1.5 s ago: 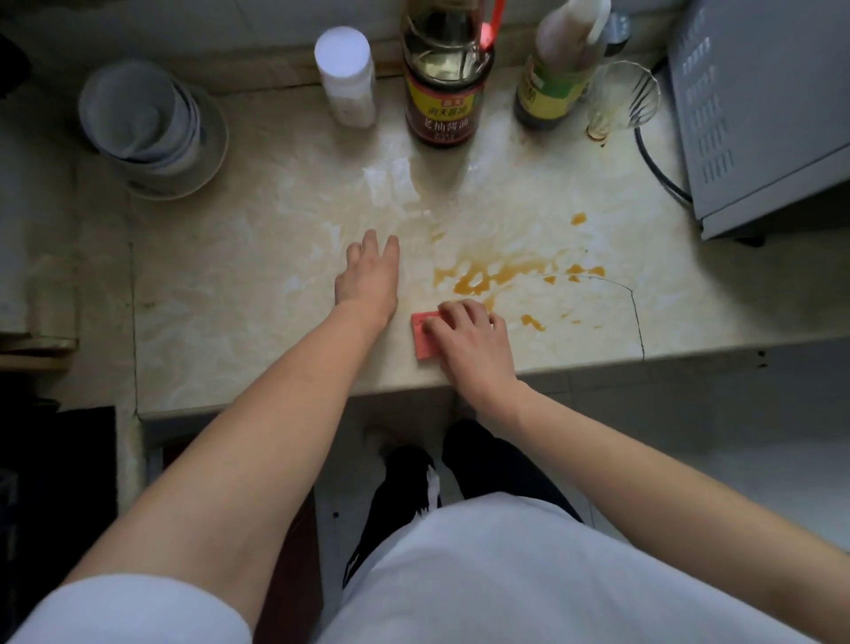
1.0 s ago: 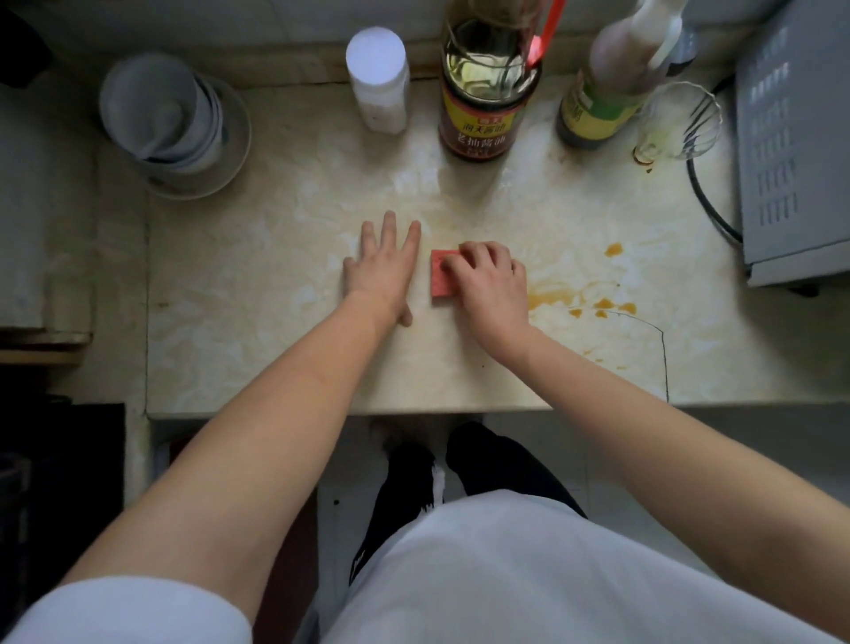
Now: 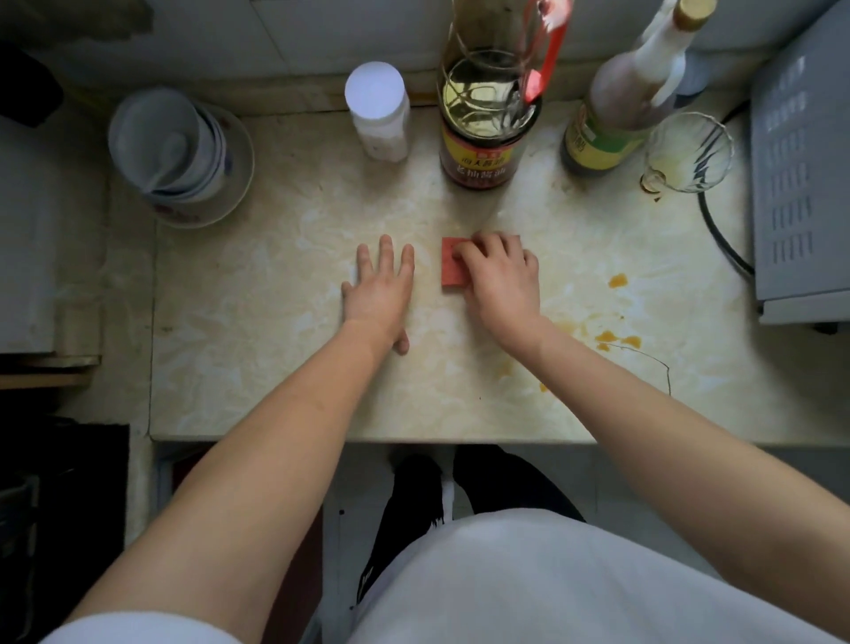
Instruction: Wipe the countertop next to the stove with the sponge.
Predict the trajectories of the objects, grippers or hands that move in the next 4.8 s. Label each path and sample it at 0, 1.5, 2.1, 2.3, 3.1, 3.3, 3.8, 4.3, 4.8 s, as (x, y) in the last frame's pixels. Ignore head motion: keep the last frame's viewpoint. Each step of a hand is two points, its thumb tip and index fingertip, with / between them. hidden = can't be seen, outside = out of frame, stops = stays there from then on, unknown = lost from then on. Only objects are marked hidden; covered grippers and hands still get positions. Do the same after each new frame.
red sponge: (471, 263) (520, 429) (553, 358) (556, 322) (563, 252) (570, 281) (584, 355) (594, 398) (603, 347)
left hand: (395, 353)/(406, 247) (460, 400)/(469, 353) (499, 347)/(493, 263) (495, 345)/(488, 254) (489, 345)/(486, 254) (487, 341)/(484, 254) (487, 338)/(486, 312) (522, 343)/(524, 284) (505, 344)/(513, 265)
right hand: (474, 280)/(464, 253) (526, 456)/(513, 416) (559, 370)/(544, 346) (562, 334)/(546, 312) (573, 274)/(555, 245) (580, 305)/(563, 276) (593, 379)/(576, 348) (604, 425)/(588, 390) (614, 369)/(597, 338)

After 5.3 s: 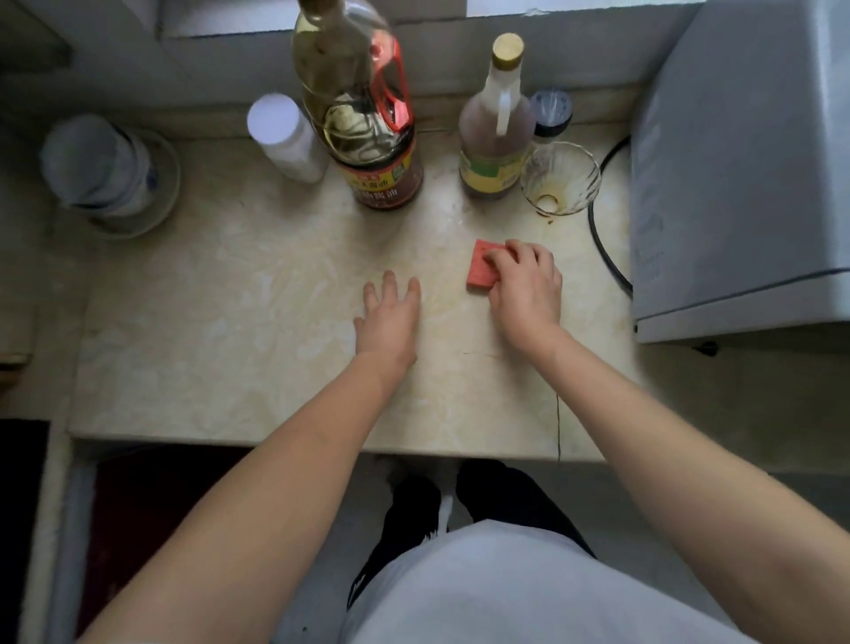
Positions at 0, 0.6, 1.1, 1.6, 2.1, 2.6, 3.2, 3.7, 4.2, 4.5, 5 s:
red sponge: (497, 268) (494, 260) (499, 353) (486, 387) (471, 392) (515, 348) (517, 352) (525, 353) (527, 365) (516, 389) (460, 418)
left hand: (398, 350)/(411, 280) (394, 348)/(408, 278) (405, 357)/(400, 299) (385, 384)/(369, 354) (374, 397)/(361, 355) (380, 401)/(360, 355) (381, 401)/(359, 355) (382, 397)/(359, 360) (380, 399)/(359, 357) (359, 406)/(363, 350) (279, 415)/(273, 390)
right hand: (505, 284)/(492, 259) (502, 278)/(492, 250) (500, 377)/(497, 342) (481, 411)/(482, 379) (474, 363)/(468, 378) (519, 339)/(521, 327) (500, 372)/(516, 331) (515, 383)/(514, 341) (515, 394)/(519, 349) (500, 415)/(512, 370) (439, 435)/(456, 399)

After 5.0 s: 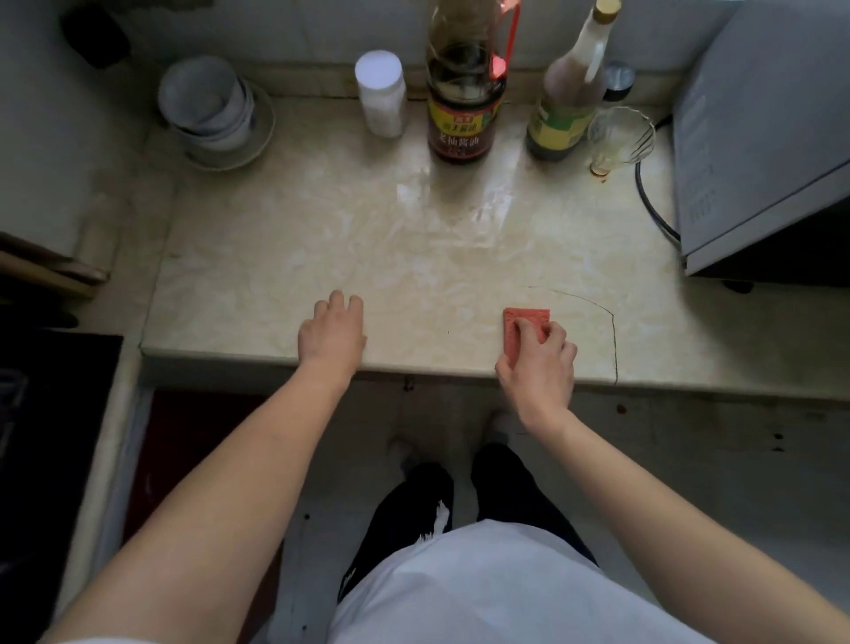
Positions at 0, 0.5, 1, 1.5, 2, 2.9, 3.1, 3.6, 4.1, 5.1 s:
red sponge: (526, 341) (444, 339) (378, 320) (304, 302) (370, 284) (534, 275) (565, 268) (597, 235) (556, 217) (547, 197)
left hand: (356, 335)/(350, 313) (282, 362)/(283, 341) (257, 360)/(259, 331) (264, 354)/(239, 316) (264, 361)/(234, 316) (453, 328)/(434, 289) (444, 311)/(426, 272) (443, 302)/(404, 234) stops
right hand: (507, 356)/(522, 326) (427, 354)/(441, 324) (365, 340)/(373, 309) (306, 331)/(300, 298) (370, 306)/(368, 277) (525, 297)/(534, 262) (553, 286)/(567, 252) (579, 251)/(601, 222) (540, 235)/(559, 203) (528, 212)/(554, 187)

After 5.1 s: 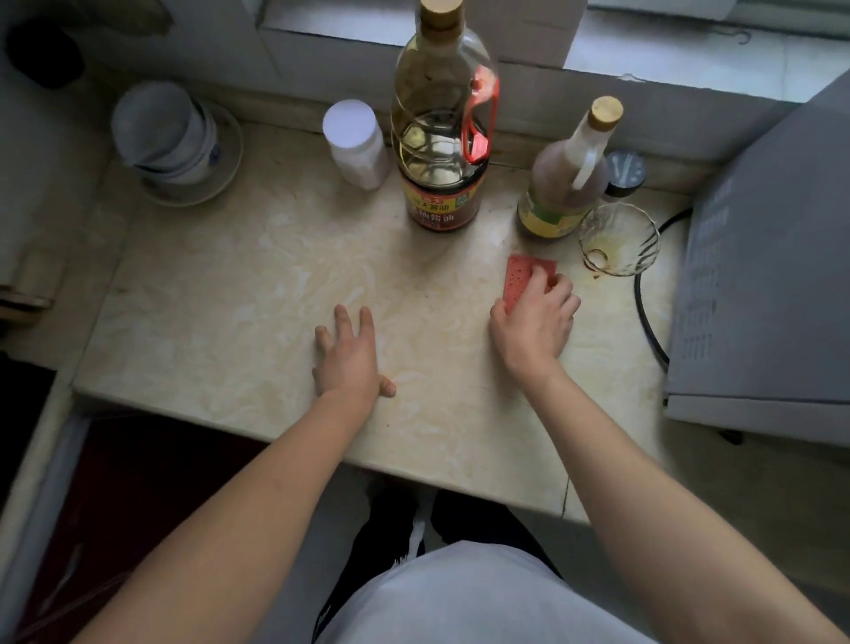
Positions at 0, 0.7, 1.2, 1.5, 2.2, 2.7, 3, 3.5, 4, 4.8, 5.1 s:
red sponge: (527, 287) (468, 271) (445, 268) (389, 253) (302, 231) (272, 257) (257, 287) (228, 372) (276, 434) (403, 428) (480, 409)
left hand: (390, 389)/(363, 307) (389, 389)/(360, 306) (285, 349)/(258, 277) (285, 350)/(261, 279) (281, 351)/(261, 281) (248, 323)/(240, 291) (174, 382)/(190, 344) (178, 418)/(177, 385) (201, 433)/(217, 397) (304, 406)/(318, 382) (346, 403)/(362, 375)
right hand: (503, 301)/(538, 276) (441, 286)/(479, 261) (423, 281)/(459, 259) (369, 267)/(405, 242) (286, 250)/(307, 217) (266, 282)/(272, 242) (268, 315)/(255, 280) (230, 395)/(221, 369) (263, 447)/(266, 426) (405, 456)/(399, 422) (475, 432)/(481, 400)

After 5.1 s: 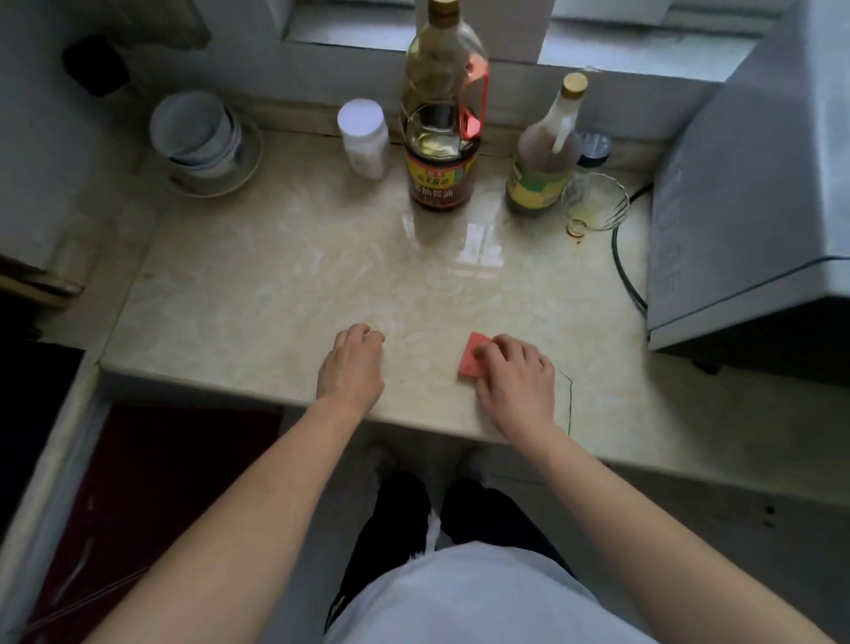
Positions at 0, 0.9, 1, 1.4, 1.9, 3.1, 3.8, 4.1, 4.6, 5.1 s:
red sponge: (487, 361) (571, 389) (570, 394) (537, 408) (464, 392) (243, 344) (282, 330) (342, 321) (452, 313) (542, 332)
left hand: (365, 358)/(378, 335) (401, 368)/(411, 349) (411, 372)/(415, 348) (390, 374)/(399, 355) (321, 374)/(327, 350) (177, 394)/(183, 370) (204, 388)/(211, 364) (242, 382)/(253, 359) (357, 367)/(370, 342) (374, 355)/(388, 329)
right hand: (484, 382)/(487, 353) (552, 398)/(578, 379) (550, 403)/(577, 385) (510, 419)/(548, 396) (441, 404)/(477, 379) (242, 376)/(236, 344) (294, 366)/(271, 325) (351, 358)/(333, 315) (445, 349)/(443, 311) (523, 364)/(533, 329)

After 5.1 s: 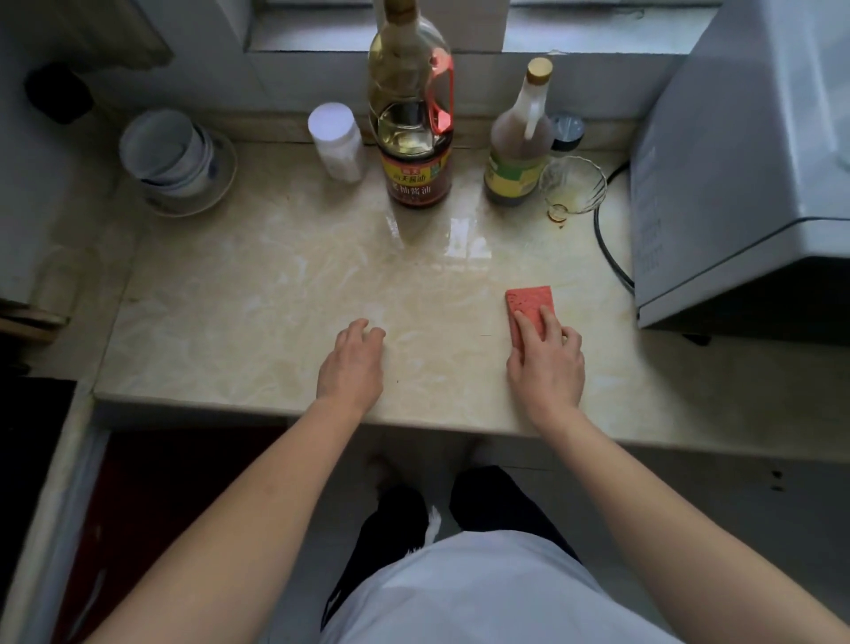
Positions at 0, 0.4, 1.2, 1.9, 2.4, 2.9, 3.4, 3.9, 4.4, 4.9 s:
red sponge: (533, 320) (520, 375) (340, 394) (510, 384) (380, 361) (365, 359) (514, 367) (456, 361) (353, 360) (235, 414)
left hand: (367, 358)/(378, 331) (349, 373)/(362, 346) (258, 387)/(271, 368) (268, 388)/(281, 369) (230, 407)/(239, 393) (240, 393)/(254, 373) (336, 379)/(356, 353) (354, 380)/(369, 354) (265, 408)/(273, 386) (188, 439)/(201, 409)
right hand: (516, 353)/(523, 317) (494, 406)/(510, 372) (330, 434)/(333, 395) (483, 400)/(508, 384) (361, 387)/(376, 364) (358, 388)/(362, 359) (491, 391)/(511, 367) (436, 389)/(452, 363) (352, 395)/(354, 366) (248, 446)/(241, 416)

